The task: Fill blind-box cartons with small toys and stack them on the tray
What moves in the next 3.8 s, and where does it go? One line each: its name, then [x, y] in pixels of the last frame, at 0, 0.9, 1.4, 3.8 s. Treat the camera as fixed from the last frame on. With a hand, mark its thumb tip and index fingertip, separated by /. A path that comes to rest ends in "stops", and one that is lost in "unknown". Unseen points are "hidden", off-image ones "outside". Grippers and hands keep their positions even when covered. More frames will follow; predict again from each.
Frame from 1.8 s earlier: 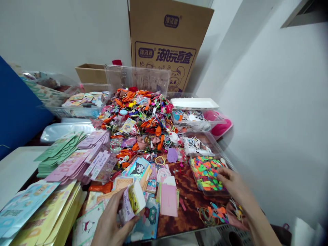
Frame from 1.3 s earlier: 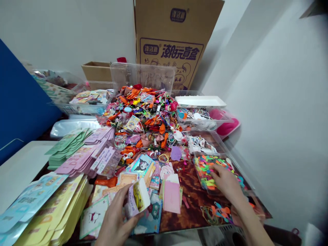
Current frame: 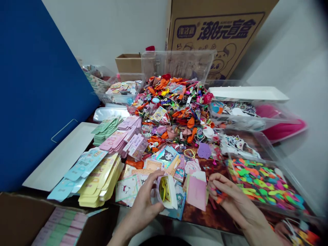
purple blind-box carton: [166, 192] [164, 187] [163, 188] [171, 186]
small orange plastic toy: [219, 198] [221, 217] [229, 210] hidden
right hand: [213, 181]/[211, 180] [205, 209]/[205, 208] [216, 202]/[219, 208] unknown

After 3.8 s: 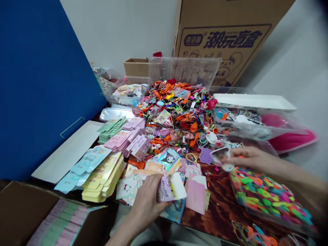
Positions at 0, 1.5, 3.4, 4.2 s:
purple blind-box carton: [171, 188] [166, 183] [174, 202] [170, 206]
left hand: [166, 200]/[166, 178] [168, 193]/[160, 177] [168, 204]/[172, 186] [162, 202]/[165, 176]

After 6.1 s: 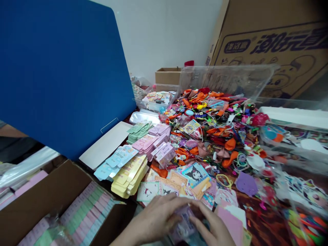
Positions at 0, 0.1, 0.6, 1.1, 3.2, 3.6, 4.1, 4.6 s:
purple blind-box carton: [183, 223] [179, 192] [168, 162] stops
purple blind-box carton: hidden hidden hidden [160, 135] [197, 226] [197, 232] [195, 242] outside
left hand: [179, 217]/[193, 201] [175, 189]/[187, 177] [167, 127]/[164, 122] [164, 124]/[161, 122] [191, 235]/[189, 198] [189, 232]/[193, 210] [186, 233]/[183, 200] [184, 241]/[190, 207]
right hand: [190, 211]/[184, 202] [189, 187]/[185, 175] [178, 183]/[173, 175] [186, 195]/[180, 189] unknown

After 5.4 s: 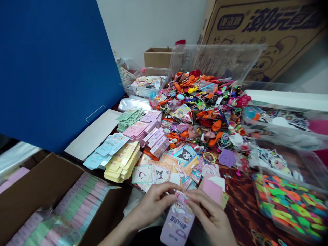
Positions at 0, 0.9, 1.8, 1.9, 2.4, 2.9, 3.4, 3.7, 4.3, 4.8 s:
purple blind-box carton: [178, 220] [183, 186] [180, 185] [181, 184] [182, 187] [178, 186] [180, 191] [182, 189] [179, 183] [178, 184]
pink card packet: [212, 191] [214, 197] [210, 180] [213, 180] [212, 179] [212, 190] [202, 191] [204, 188] [183, 181] [179, 183]
left hand: [178, 195]/[183, 187] [182, 204]/[178, 170] [176, 201]/[173, 170] [176, 201]/[173, 170] [181, 205]/[175, 172] [175, 201]/[174, 173] [172, 200]/[179, 177] [177, 199]/[181, 175] [174, 192]/[173, 169] [178, 199]/[176, 171]
right hand: [189, 198]/[184, 194] [221, 188]/[214, 175] [216, 178]/[217, 178] [221, 179]/[224, 185] [220, 177]/[217, 176] [223, 180]/[220, 185] [203, 174]/[200, 180] [205, 174]/[201, 171] [231, 169]/[226, 165] [246, 166]/[240, 162]

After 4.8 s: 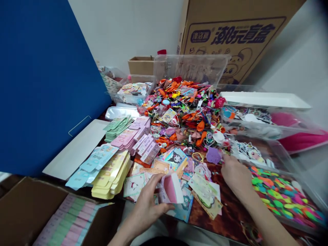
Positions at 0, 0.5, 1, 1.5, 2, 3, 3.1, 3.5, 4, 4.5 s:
purple blind-box carton: [170, 189] [177, 195] [174, 194] [175, 192] [174, 188] [179, 187] [179, 186] [181, 185] [182, 186] [183, 189]
pink card packet: [171, 189] hidden hidden hidden hidden hidden hidden [182, 184] [184, 183] [185, 186]
red toy glasses in clear bag: hidden [193, 183] [190, 195] [185, 187] [183, 181] [183, 180] hidden hidden hidden hidden
yellow bracelet: [198, 157] [198, 157] [198, 157] [198, 157] [198, 157] [198, 157] [198, 157] [198, 156] [207, 165] [186, 183]
left hand: [171, 205]/[167, 176] [182, 215]/[175, 184] [169, 209]/[171, 181] [170, 206]/[170, 179] [167, 199]/[170, 174] [171, 197]/[175, 172] [171, 196]/[175, 172] [173, 196]/[173, 172] [180, 201]/[175, 176] [179, 202]/[177, 177]
right hand: [228, 162]/[223, 158] [212, 195]/[198, 195] [204, 203]/[198, 211] [200, 193]/[197, 203] [194, 192]/[181, 176] [192, 185]/[188, 179] [188, 187]/[183, 184] [202, 159]/[201, 163] [211, 159]/[212, 164] [197, 182]/[194, 182]

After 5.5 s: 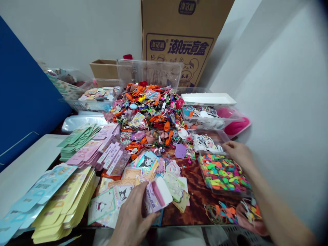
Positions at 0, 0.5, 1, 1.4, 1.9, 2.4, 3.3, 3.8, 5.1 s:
purple blind-box carton: [157, 197] [156, 199] [151, 203] [151, 200] [152, 203] [153, 203] [156, 200] [157, 200] [153, 198]
pink card packet: [158, 194] [156, 197] [152, 202] [152, 199] [154, 202] [155, 202] [157, 198] [158, 198] hidden
cartoon girl sticker: hidden [210, 145] hidden hidden hidden hidden [239, 174] [240, 172] [155, 190]
small yellow plastic toy: hidden hidden hidden hidden hidden hidden [230, 162] [230, 161] [167, 200]
left hand: [150, 210]/[149, 184] [150, 210]/[147, 184] [148, 213]/[145, 185] [147, 211]/[144, 185] [147, 216]/[145, 188] [149, 216]/[147, 187] [151, 216]/[149, 187] [150, 218]/[149, 187] [154, 210]/[149, 185]
right hand: [220, 144]/[221, 148] [211, 140]/[213, 142] unknown

